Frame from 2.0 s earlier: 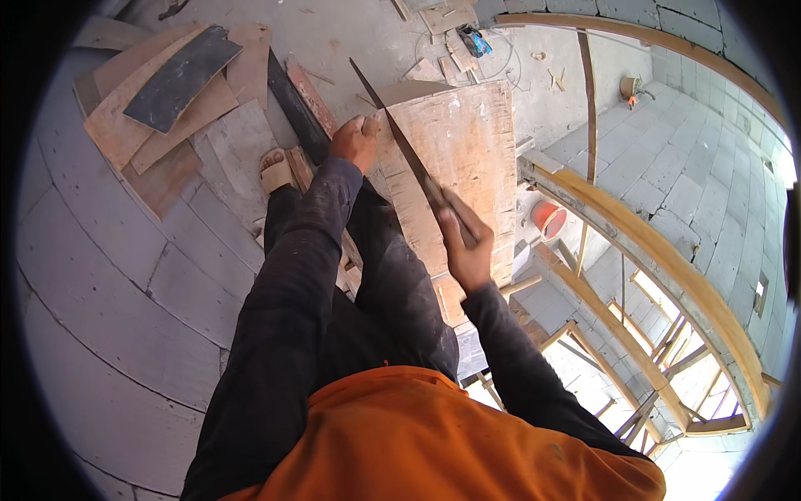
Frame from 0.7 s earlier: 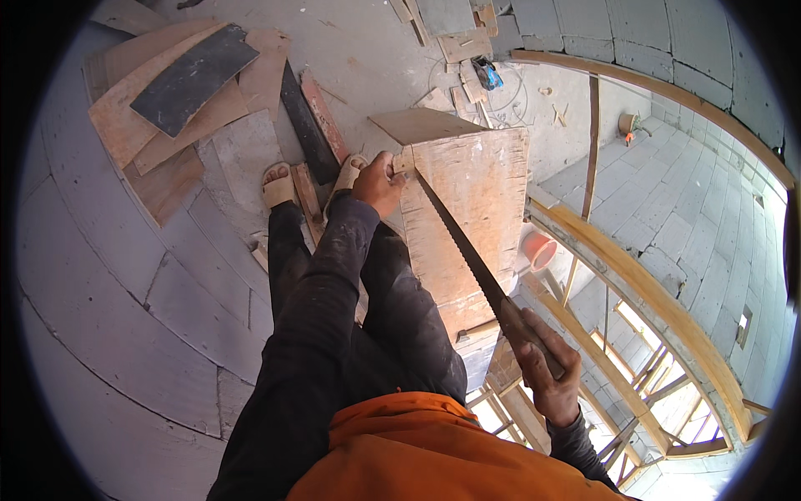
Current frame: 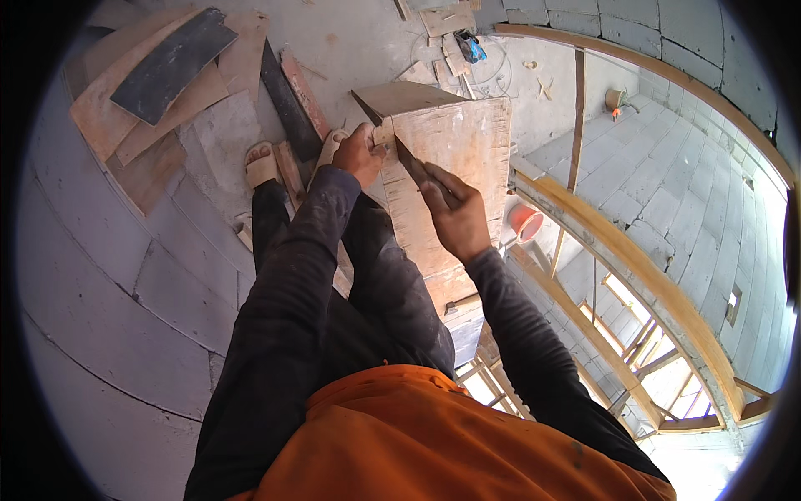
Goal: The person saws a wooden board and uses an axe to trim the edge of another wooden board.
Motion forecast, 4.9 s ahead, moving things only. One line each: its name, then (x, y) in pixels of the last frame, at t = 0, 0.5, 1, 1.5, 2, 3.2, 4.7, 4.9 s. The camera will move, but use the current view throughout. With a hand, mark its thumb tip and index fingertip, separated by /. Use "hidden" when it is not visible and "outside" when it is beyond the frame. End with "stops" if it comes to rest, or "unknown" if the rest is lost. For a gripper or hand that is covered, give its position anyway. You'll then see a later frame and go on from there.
hand saw with wooden handle: (408, 160) (406, 159) (405, 160) (476, 214) (444, 241) (461, 208) (445, 204) (454, 207)
small plywood offcut: (383, 133) (383, 133) (380, 130) (371, 135) (372, 137) (264, 190) hidden hidden
left hand: (386, 148)/(375, 140) (384, 145)/(374, 137) (384, 145)/(371, 132) (373, 143)/(360, 134) (373, 149)/(360, 143) (251, 188)/(250, 177) (476, 103)/(459, 104) (466, 99)/(453, 105)
right hand: (425, 186)/(431, 170) (420, 182)/(421, 166) (426, 204)/(429, 186) (504, 267)/(507, 239) (462, 293)/(467, 262) (492, 276)/(491, 242) (408, 294)/(440, 261) (437, 290)/(452, 264)

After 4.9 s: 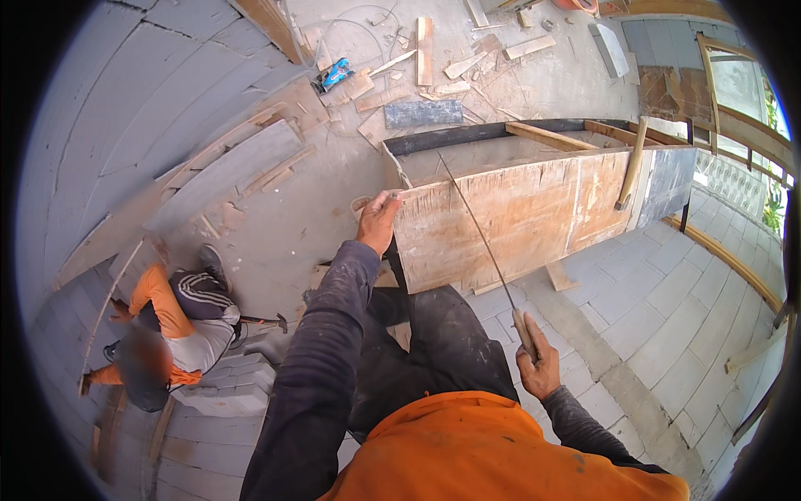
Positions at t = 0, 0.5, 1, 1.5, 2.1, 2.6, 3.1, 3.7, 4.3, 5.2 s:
hand saw with wooden handle: (496, 266) (447, 228) (436, 248) (435, 264) (440, 287) (436, 282) (445, 290) (434, 254) (433, 248) (444, 278)
right hand: (522, 354)/(528, 314) (462, 341)/(493, 289) (444, 319)/(463, 286) (442, 335)/(460, 300) (443, 364)/(462, 329) (440, 366)/(458, 329) (456, 356)/(471, 323) (438, 325)/(454, 291) (438, 320)/(452, 285) (453, 331)/(465, 301)

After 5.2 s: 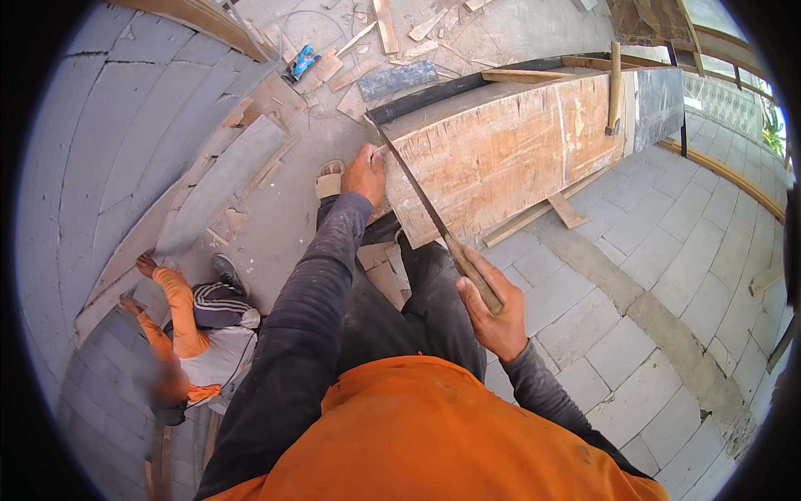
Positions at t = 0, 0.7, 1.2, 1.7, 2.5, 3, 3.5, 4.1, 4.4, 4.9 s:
hand saw with wooden handle: (436, 219) (410, 165) (447, 225) (438, 211) (445, 230) (409, 166) (409, 175) (395, 159) (392, 158) (407, 167)
small plywood scrap: hidden (380, 152) (373, 157) (380, 156) (377, 156) (385, 157) (381, 158) (405, 169) (412, 170) (394, 168)
left hand: (380, 157)/(375, 154) (385, 157)/(374, 148) (379, 162)/(365, 153) (385, 166)/(369, 155) (386, 163)/(372, 153) (386, 169)/(375, 158) (387, 168)/(376, 157) (410, 186)/(410, 182) (413, 185)/(410, 184) (396, 179)/(388, 179)
right hand: (454, 270)/(462, 239) (431, 213)/(435, 188) (475, 277)/(480, 245) (456, 252)/(462, 223) (466, 274)/(469, 244) (432, 220)/(439, 195) (436, 221)/(441, 197) (428, 196)/(439, 176) (417, 172)/(433, 161) (425, 215)/(434, 193)

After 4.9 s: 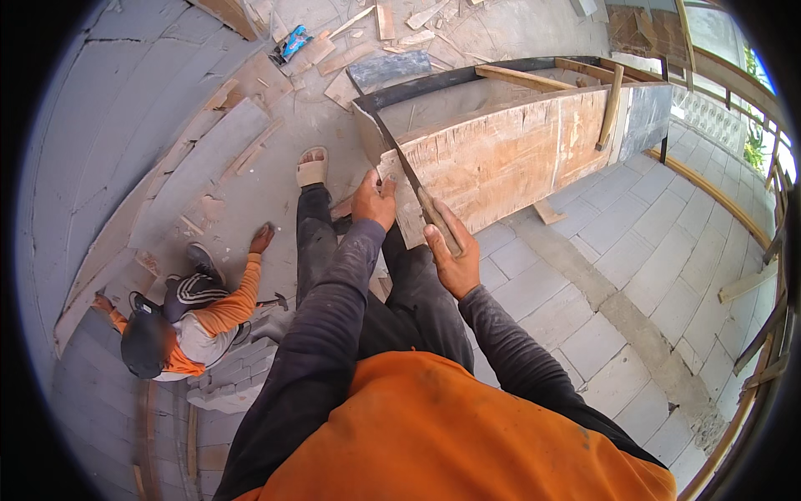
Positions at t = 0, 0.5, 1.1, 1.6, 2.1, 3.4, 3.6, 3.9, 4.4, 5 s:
hand saw with wooden handle: (411, 173) (422, 186) (438, 242) (448, 248) (449, 244) (562, 228) (540, 250) (485, 242) (485, 243) (554, 223)
small plywood scrap: (388, 167) (377, 158) (363, 157) (369, 157) (370, 155) (371, 150) (383, 154) (381, 151) (341, 187) hidden
left hand: (391, 178)/(381, 177) (381, 174)/(377, 171) (374, 170)/(373, 166) (373, 166)/(372, 164) (374, 170)/(372, 169) (377, 162)/(371, 155) (395, 164)/(381, 155) (393, 167)/(380, 151) (348, 195)/(340, 183) (333, 135)/(330, 79)
right hand: (429, 224)/(436, 200) (440, 243)/(446, 216) (458, 292)/(460, 265) (460, 299)/(463, 270) (468, 296)/(469, 268) (565, 342)/(579, 303) (524, 322)/(547, 295) (457, 315)/(482, 284) (430, 313)/(479, 278) (537, 272)/(532, 210)

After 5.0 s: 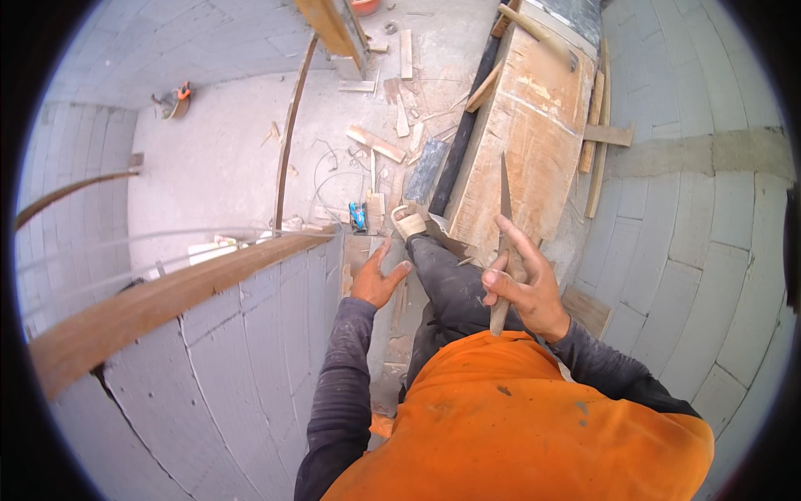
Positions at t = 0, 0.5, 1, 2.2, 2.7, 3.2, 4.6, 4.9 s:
hand saw with wooden handle: (504, 225) (563, 156) (567, 131) (510, 145) (460, 209) (463, 258) (465, 276) (456, 266)
left hand: (406, 266)/(383, 240) (273, 269)/(261, 247) (260, 255)/(264, 240) (430, 12)/(430, 16) (474, 26)/(473, 29) (472, 127)/(488, 133) (525, 266)/(522, 264) (524, 273)/(517, 268)
right hand: (490, 273)/(503, 222) (598, 152)/(583, 146) (617, 135)/(604, 145) (484, 117)/(493, 172) (402, 185)/(408, 219) (436, 239)/(444, 264) (412, 254)/(412, 274) (409, 248)/(409, 266)

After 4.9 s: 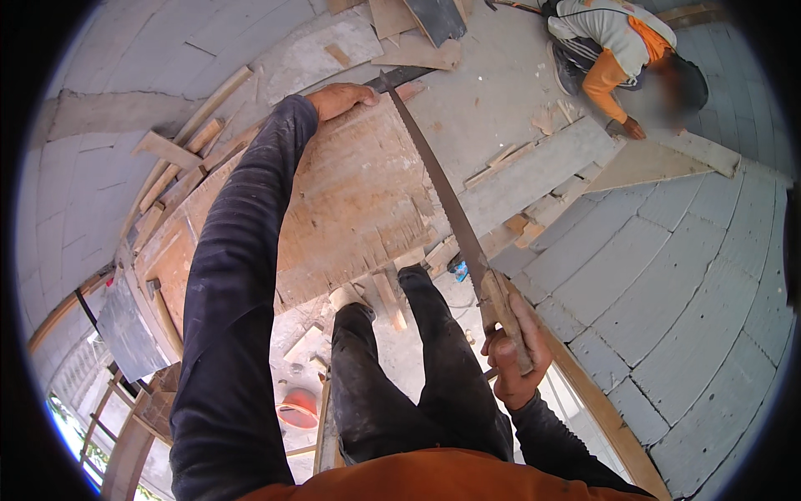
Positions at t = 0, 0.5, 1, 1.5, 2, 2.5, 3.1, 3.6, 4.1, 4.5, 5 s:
hand saw with wooden handle: (464, 235) (462, 230) (448, 231) (433, 233) (431, 236) (431, 227) (429, 222) (397, 181) (385, 137) (392, 154) (401, 179)
left hand: (374, 97)/(376, 104) (383, 90)/(374, 93) (365, 97)/(360, 95) (352, 109)/(338, 101) (354, 111)/(332, 109) (355, 113)/(339, 109) (358, 110)/(341, 109) (356, 112)/(348, 114) (356, 109)/(350, 111) (350, 111)/(342, 109) (342, 114)/(334, 109)
right hand: (500, 345)/(512, 298) (503, 341)/(510, 294) (482, 337)/(495, 292) (464, 326)/(478, 285) (461, 316)/(469, 280) (473, 318)/(480, 282) (470, 315)/(481, 276) (423, 251)/(436, 212) (411, 199)/(422, 167) (408, 211)/(419, 169) (410, 245)/(424, 202)

